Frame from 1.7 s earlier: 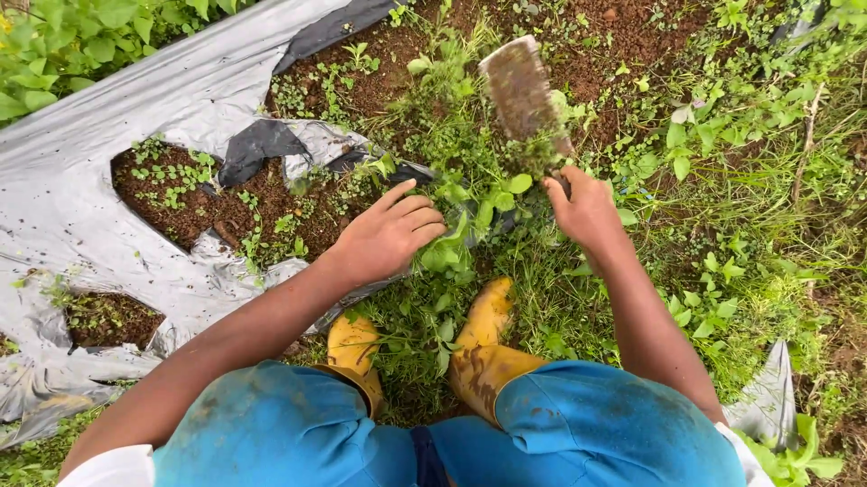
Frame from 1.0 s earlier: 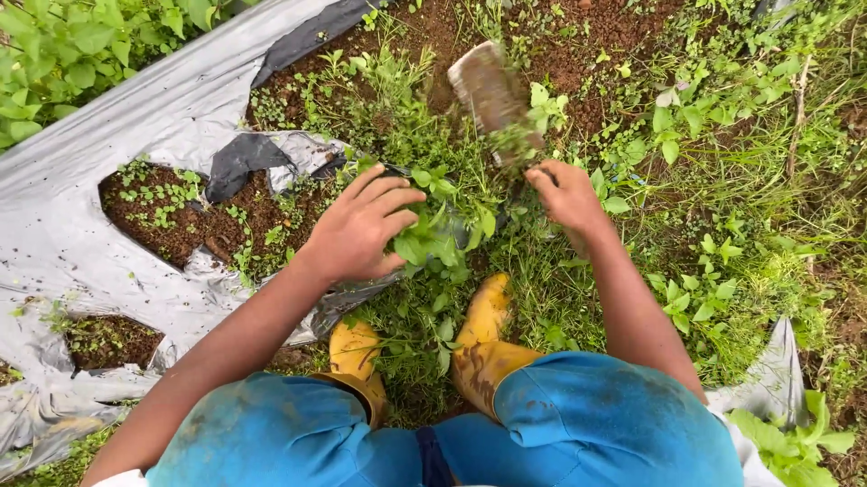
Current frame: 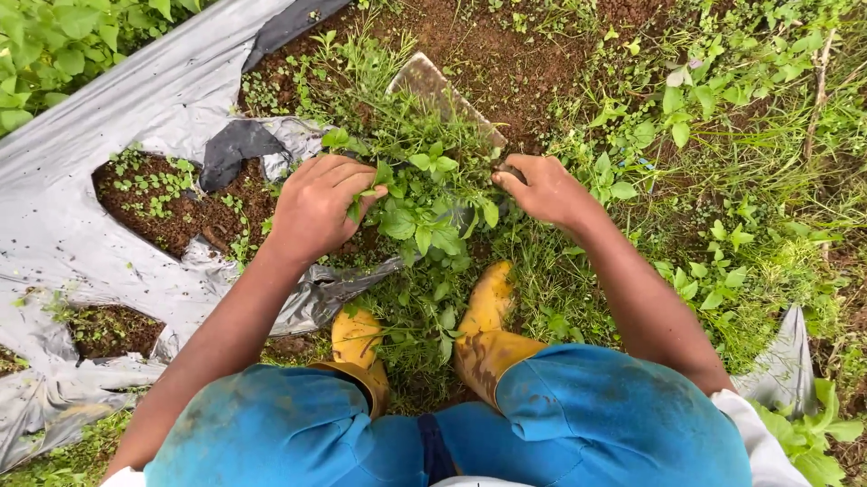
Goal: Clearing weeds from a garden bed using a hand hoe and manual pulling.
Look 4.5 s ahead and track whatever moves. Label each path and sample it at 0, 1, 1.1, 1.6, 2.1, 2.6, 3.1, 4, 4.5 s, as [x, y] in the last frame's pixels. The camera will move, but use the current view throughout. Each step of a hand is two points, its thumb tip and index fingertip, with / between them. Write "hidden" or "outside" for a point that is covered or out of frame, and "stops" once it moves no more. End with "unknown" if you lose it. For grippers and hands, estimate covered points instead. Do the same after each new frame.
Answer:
hand hoe with rusty flat blade: [451, 111] [582, 140] [581, 139] [584, 143] [580, 143] [580, 143] [585, 144] [520, 152] [521, 151]
bunch of broad-leaved weeds: [412, 203] [408, 183] [405, 180] [411, 172] [432, 223] [389, 218] [408, 229] [375, 315] [345, 322]
left hand: [385, 190]/[375, 184] [404, 201]/[410, 208] [404, 192]/[412, 205] [408, 189]/[417, 195] [425, 254]/[433, 208] [378, 215]/[381, 213] [391, 215]/[405, 214] [379, 341]/[378, 321] [309, 225]/[305, 209]
right hand: [501, 183]/[504, 195] [567, 217]/[564, 214] [569, 217]/[567, 215] [574, 221]/[573, 221] [572, 219]/[570, 219] [568, 220]/[567, 218] [572, 220]/[567, 221] [533, 229]/[537, 226] [536, 227]/[538, 225]

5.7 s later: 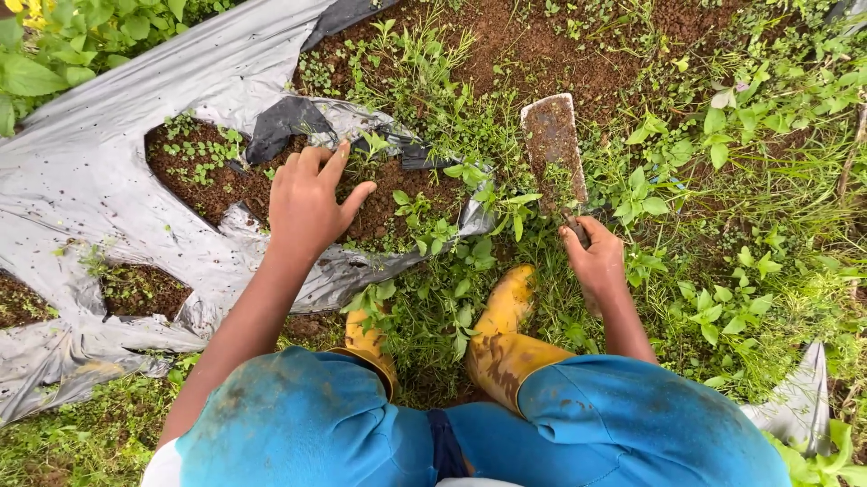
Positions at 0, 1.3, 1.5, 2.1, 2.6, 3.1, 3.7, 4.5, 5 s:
hand hoe with rusty flat blade: [555, 158] [541, 83] [482, 93] [458, 88] [463, 100] [515, 111] [487, 210] [561, 218] [583, 201]
small light-green weed sprig: [370, 145] [356, 174] [360, 178] hidden hidden hidden hidden hidden hidden
large clump of grassy weeds: [424, 74] [424, 74] [428, 90] [406, 89] [414, 88] [513, 104] [527, 214] hidden hidden
small weed tuft with soil: [424, 222] [424, 222] [424, 222] [424, 222] [424, 222] [424, 222] [424, 222] [437, 234] [442, 220]
left hand: [370, 183]/[344, 152] [338, 191]/[344, 190] [344, 194]/[354, 191] [405, 263]/[404, 254] [353, 200]/[350, 200] [341, 187]/[340, 179] [317, 186]/[321, 190] [422, 221]/[423, 221] [434, 232]/[430, 231]
right hand: [564, 233]/[565, 231] [566, 166]/[558, 168] [522, 170]/[522, 175] [490, 139]/[495, 145] [496, 142]/[492, 154] [567, 178]/[561, 184] [549, 275]/[553, 277] [570, 284]/[573, 279] [580, 274]/[583, 266]

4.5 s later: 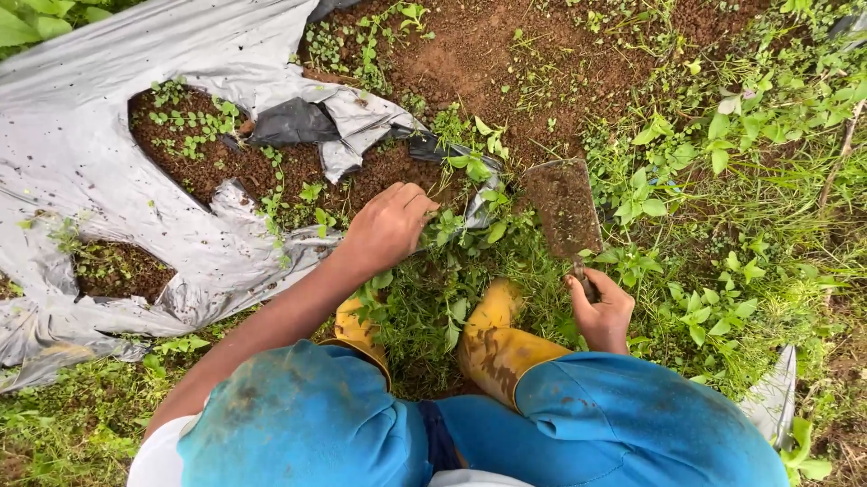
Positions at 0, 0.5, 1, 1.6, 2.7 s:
hand hoe with rusty flat blade: [565, 214] [589, 197] [610, 191] [590, 210] [586, 126]
small weed tuft with soil: [442, 223] [446, 209] [306, 172] [263, 222] hidden
left hand: [428, 209]/[428, 210] [437, 221]/[433, 220] [317, 199]/[307, 183] [275, 215]/[274, 211] [491, 235]/[503, 234]
right hand: [570, 280]/[574, 275] [581, 270]/[584, 262] [592, 260]/[593, 255] [576, 278]/[575, 271] [589, 210]/[586, 201]

